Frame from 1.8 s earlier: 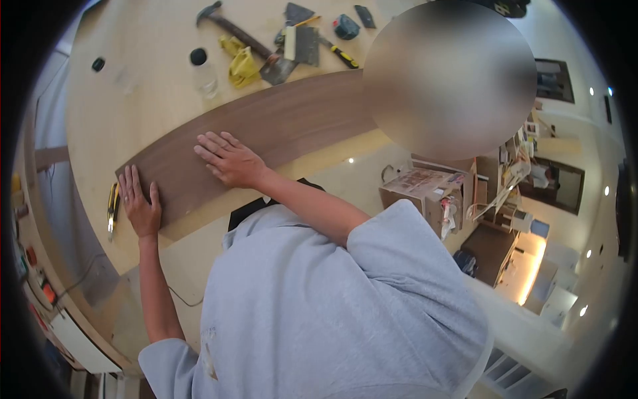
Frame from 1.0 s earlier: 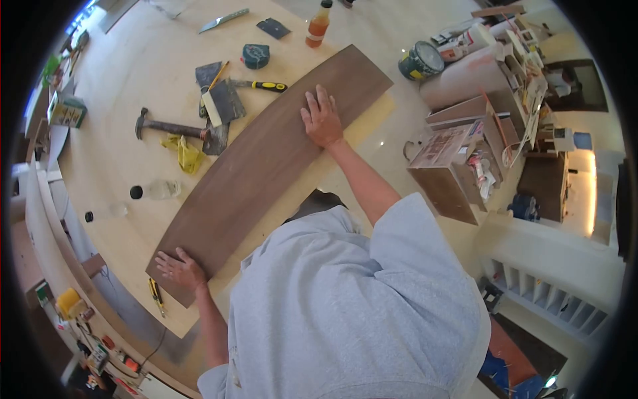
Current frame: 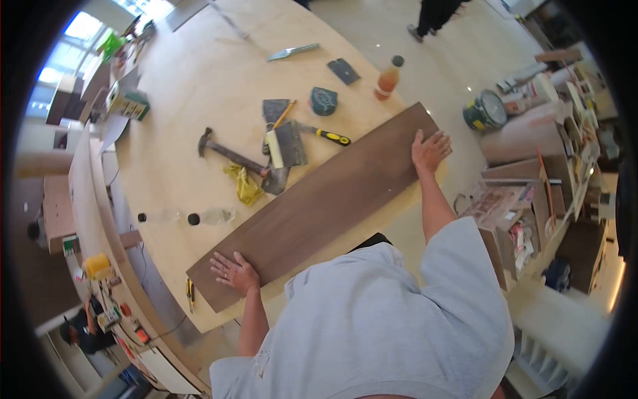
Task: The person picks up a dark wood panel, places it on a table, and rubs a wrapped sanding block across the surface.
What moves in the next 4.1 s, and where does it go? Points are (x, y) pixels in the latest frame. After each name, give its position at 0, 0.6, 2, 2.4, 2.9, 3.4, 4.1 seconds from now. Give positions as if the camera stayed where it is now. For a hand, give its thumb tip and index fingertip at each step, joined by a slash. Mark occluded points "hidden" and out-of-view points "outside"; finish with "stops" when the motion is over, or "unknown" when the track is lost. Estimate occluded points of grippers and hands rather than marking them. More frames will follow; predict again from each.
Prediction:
left hand: (236, 254)/(215, 254) (237, 254)/(215, 253) (282, 280)/(258, 281) (290, 332)/(282, 328) (337, 381)/(340, 381) (296, 338)/(289, 330) (312, 330)/(310, 323)
right hand: (420, 131)/(444, 131) (410, 143)/(430, 134) (309, 258)/(319, 245) (302, 311)/(303, 302) (276, 396)/(274, 391) outside (365, 298)/(358, 288)

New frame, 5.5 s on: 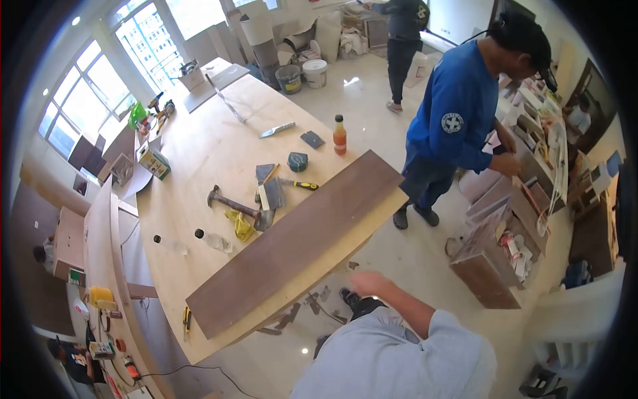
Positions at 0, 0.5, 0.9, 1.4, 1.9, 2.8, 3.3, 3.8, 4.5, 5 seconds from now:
dark wood veneer sheet: (138, 180) (138, 180) (138, 180) (138, 180) (138, 180) (138, 180) (138, 180) (138, 180) (137, 164) (154, 142)
left hand: (309, 376)/(305, 371) (300, 354)/(300, 337) (312, 367)/(310, 358) outside/(309, 397) outside (184, 397)/(184, 393) (157, 355)/(160, 350) (125, 277)/(130, 276) (120, 224)/(123, 224) (117, 190)/(121, 190)
right hand: (353, 290)/(356, 283) (379, 346)/(383, 337) (395, 337)/(399, 330) (332, 325)/(335, 318) (235, 391)/(234, 384) (167, 360)/(165, 358) (141, 323)/(143, 321) (117, 252)/(123, 254) (123, 179)/(125, 178) (129, 161)/(131, 162)

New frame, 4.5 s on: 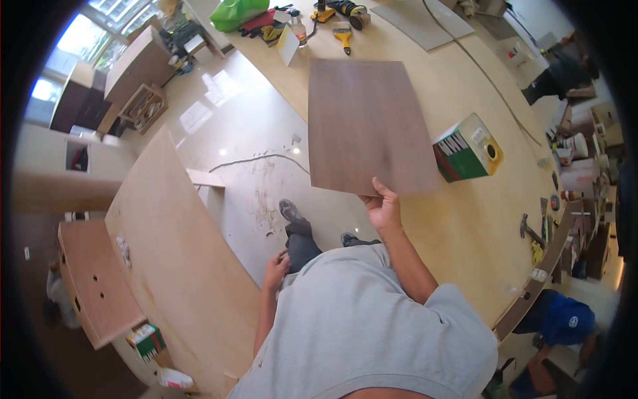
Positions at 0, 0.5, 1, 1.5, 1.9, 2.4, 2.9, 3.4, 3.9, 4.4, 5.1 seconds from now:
dark wood veneer sheet: (366, 125) (392, 83) stops
left hand: (287, 255)/(286, 248) (226, 168)/(230, 163) (219, 127)/(223, 124) (192, 108)/(198, 105) (166, 101)/(172, 98) (159, 101)/(162, 99) (171, 16)/(174, 15) unknown
right hand: (375, 178)/(371, 172) (347, 116)/(345, 117) (251, 66)/(252, 72) (227, 40)/(227, 44) (180, 39)/(184, 42) (174, 33)/(178, 33) outside unknown

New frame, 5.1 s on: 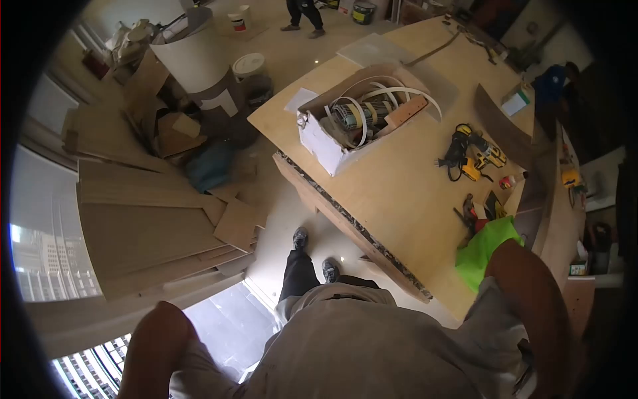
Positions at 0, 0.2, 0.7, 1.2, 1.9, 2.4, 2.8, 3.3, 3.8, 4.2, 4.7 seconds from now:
tape-wrapped sanding block: (359, 115) (359, 115) (357, 112) (418, 72) (440, 398) (474, 381) (510, 328) (534, 301) (545, 243) (556, 215) (571, 175)

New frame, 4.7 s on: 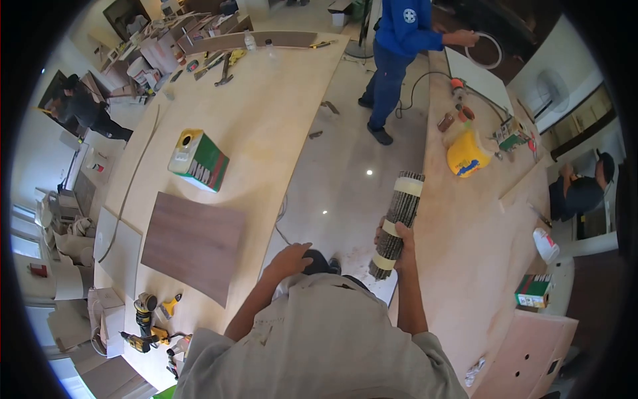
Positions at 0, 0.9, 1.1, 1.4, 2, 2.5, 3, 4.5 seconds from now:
tape-wrapped sanding block: (397, 225) (334, 22) (312, 17) (297, 33) (299, 34) (301, 35) (288, 35) (290, 40)
yellow utility knife: (321, 44) (321, 44) (321, 44) (321, 44) (322, 48) (307, 69) stops
left hand: (310, 261)/(309, 244) (315, 88)/(314, 83) (311, 89)/(307, 87) (313, 64)/(309, 63) (326, 46)/(324, 41) (305, 37)/(298, 34) (277, 38)/(276, 40) (275, 41)/(268, 46)
right hand: (398, 223)/(385, 220) (327, 21)/(334, 13) (312, 21)/(307, 8) (302, 37)/(287, 32) (301, 39)/(288, 33) (306, 40)/(292, 35) (295, 39)/(279, 37) (286, 34)/(288, 35)

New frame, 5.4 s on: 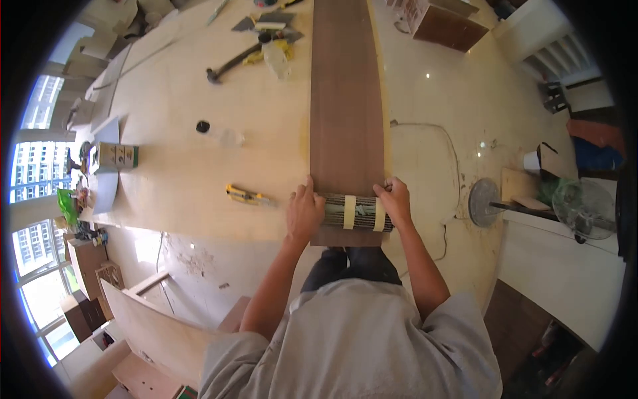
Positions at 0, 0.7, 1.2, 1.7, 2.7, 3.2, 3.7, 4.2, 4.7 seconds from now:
long dark wood panel: (346, 80) (350, 98) stops
tape-wrapped sanding block: (355, 212) (342, 212) (326, 139) (353, 227) (367, 106) (361, 169) (364, 174) (364, 174) (359, 170)
left hand: (315, 194)/(307, 177) (326, 248)/(321, 233) (331, 247)/(324, 228) (325, 247)/(323, 238) (344, 213)/(335, 195) (346, 211)/(338, 195) (346, 217)/(337, 201) stops
right hand: (375, 185)/(384, 185) (331, 228)/(322, 193) (310, 148)/(308, 115) (338, 241)/(347, 208) (345, 94)/(352, 65) (351, 162)/(362, 132) (512, 186)/(482, 172) (468, 232)/(460, 202) (347, 185)/(350, 149)

